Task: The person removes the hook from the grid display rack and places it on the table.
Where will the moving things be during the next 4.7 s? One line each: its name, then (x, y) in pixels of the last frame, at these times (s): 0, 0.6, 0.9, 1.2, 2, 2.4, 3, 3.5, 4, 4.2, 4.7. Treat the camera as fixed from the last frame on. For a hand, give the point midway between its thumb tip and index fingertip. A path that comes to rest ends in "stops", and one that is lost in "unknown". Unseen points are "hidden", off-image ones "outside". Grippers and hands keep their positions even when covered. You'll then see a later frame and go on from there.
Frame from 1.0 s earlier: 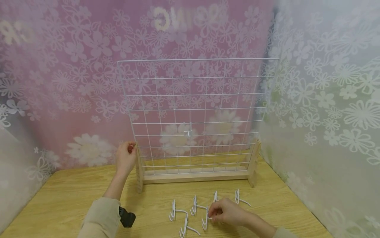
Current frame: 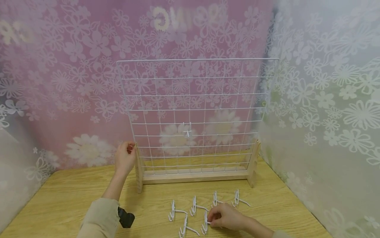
right hand: (213, 223) (215, 222) (218, 215) (219, 206) (216, 179) (215, 168) (210, 156) (204, 146) (199, 137) (197, 135) (194, 132)

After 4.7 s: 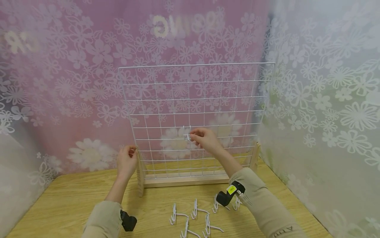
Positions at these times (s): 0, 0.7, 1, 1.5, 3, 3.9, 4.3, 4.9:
white metal hook: (188, 134) (188, 134) (188, 134) (189, 131) (205, 152) (216, 169) (220, 177) (227, 194)
right hand: (193, 135) (190, 134) (190, 135) (192, 132) (211, 155) (222, 173) (226, 181) (232, 197)

